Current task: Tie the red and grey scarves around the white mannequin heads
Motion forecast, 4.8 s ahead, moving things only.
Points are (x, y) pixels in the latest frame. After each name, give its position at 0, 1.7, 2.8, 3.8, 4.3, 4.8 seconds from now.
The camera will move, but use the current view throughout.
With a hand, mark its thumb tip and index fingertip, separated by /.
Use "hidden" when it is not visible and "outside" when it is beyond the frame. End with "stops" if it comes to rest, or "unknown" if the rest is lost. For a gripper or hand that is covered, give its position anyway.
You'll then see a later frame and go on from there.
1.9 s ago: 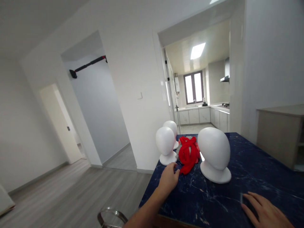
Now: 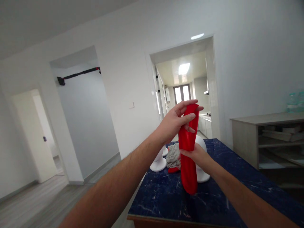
bright red scarf: (189, 149) (217, 133) (205, 175) (201, 177) (194, 177) (198, 179)
left hand: (192, 116)/(197, 103) (171, 127)/(172, 126) (191, 178)/(191, 171) (197, 177)/(195, 169) (192, 171)/(193, 168) (194, 172)/(191, 164)
right hand: (180, 150)/(180, 145) (218, 134)/(217, 132) (206, 177)/(206, 171) (199, 174)/(201, 173) (204, 185)/(196, 174) (199, 190)/(196, 183)

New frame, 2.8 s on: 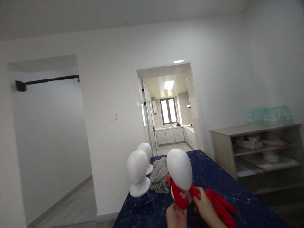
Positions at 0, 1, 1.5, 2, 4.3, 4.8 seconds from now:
bright red scarf: (192, 194) (188, 198) (181, 199) (185, 201) hidden hidden
left hand: (178, 200)/(178, 191) (184, 199)/(181, 189) (179, 191)/(179, 187) (180, 193)/(177, 183) (186, 206)/(183, 189) (187, 206)/(185, 192)
right hand: (193, 196)/(193, 189) (186, 194)/(188, 193) (192, 208)/(183, 195) (187, 216)/(183, 207) unknown

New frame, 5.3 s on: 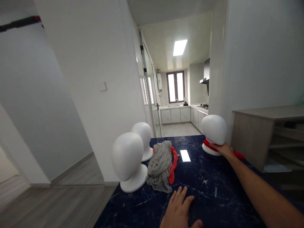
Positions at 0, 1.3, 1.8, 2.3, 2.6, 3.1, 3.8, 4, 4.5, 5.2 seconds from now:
white foam mannequin head: (129, 161) (129, 161) (127, 162) (167, 171) (190, 179) (191, 183) stops
grey scarf: (160, 166) (160, 166) (160, 166) (160, 166) (160, 166) (160, 166) (156, 185) (143, 189) hidden hidden
left hand: (199, 225)/(195, 198) (133, 191)/(126, 188) (134, 175)/(127, 163) (173, 190)/(161, 168) (195, 197)/(180, 172) (165, 189)/(163, 169) (138, 152)/(142, 152) (119, 137)/(126, 137) unknown
right hand: (209, 144)/(217, 140) (212, 189)/(212, 190) (217, 188)/(215, 186) (218, 185)/(215, 180) (216, 184)/(215, 178) (216, 185)/(214, 178) (217, 184)/(215, 177) (219, 184)/(217, 177) (242, 212)/(232, 192) outside

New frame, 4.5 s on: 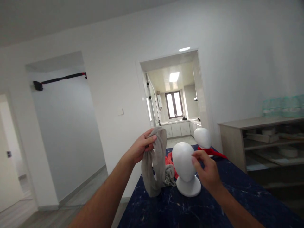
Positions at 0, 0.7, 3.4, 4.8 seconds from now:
grey scarf: (155, 163) (180, 171) (205, 190) (191, 194)
left hand: (159, 138)/(161, 136) (159, 127)/(158, 130) (197, 188)/(195, 183) (187, 188)/(190, 185)
right hand: (195, 158)/(194, 155) (199, 185)/(194, 181) (196, 185)/(197, 186) (203, 185)/(195, 180)

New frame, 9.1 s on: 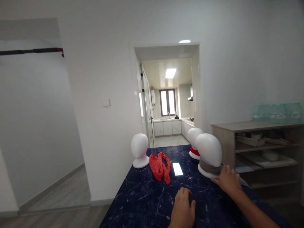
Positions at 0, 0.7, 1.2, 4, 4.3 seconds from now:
white foam mannequin head: (140, 150) (140, 150) (139, 149) (183, 185) (183, 185)
coral red scarf: (160, 167) (160, 167) (160, 167) (145, 170) (132, 181)
left hand: (192, 204)/(193, 196) (152, 170)/(150, 168) (145, 157)/(135, 156) (142, 163)/(143, 168) (130, 160)/(132, 164)
right hand: (214, 177)/(221, 169) (187, 189)/(186, 188) (183, 189)/(182, 182) (196, 181)/(194, 181) (204, 172)/(202, 172)

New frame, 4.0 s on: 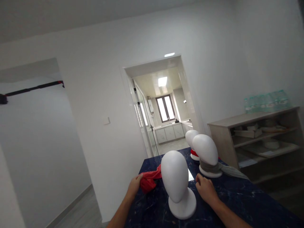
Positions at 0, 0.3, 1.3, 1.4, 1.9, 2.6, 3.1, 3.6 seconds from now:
coral red scarf: (150, 180) (137, 192) (160, 181) (166, 182) (195, 146) (197, 197) (197, 210) (190, 206)
left hand: (144, 173)/(147, 177) (132, 172)/(135, 175) (149, 135)/(152, 132) (147, 133)/(149, 129) (144, 135)/(146, 134) (148, 180)/(150, 176) (170, 206)/(173, 201) (176, 213)/(183, 210)
right hand: (199, 183)/(197, 183) (203, 172)/(202, 173) (150, 192)/(151, 174) (160, 185)/(159, 172) (198, 148)/(201, 151) (190, 181)/(192, 186) (188, 185)/(189, 192) (192, 206)/(192, 202)

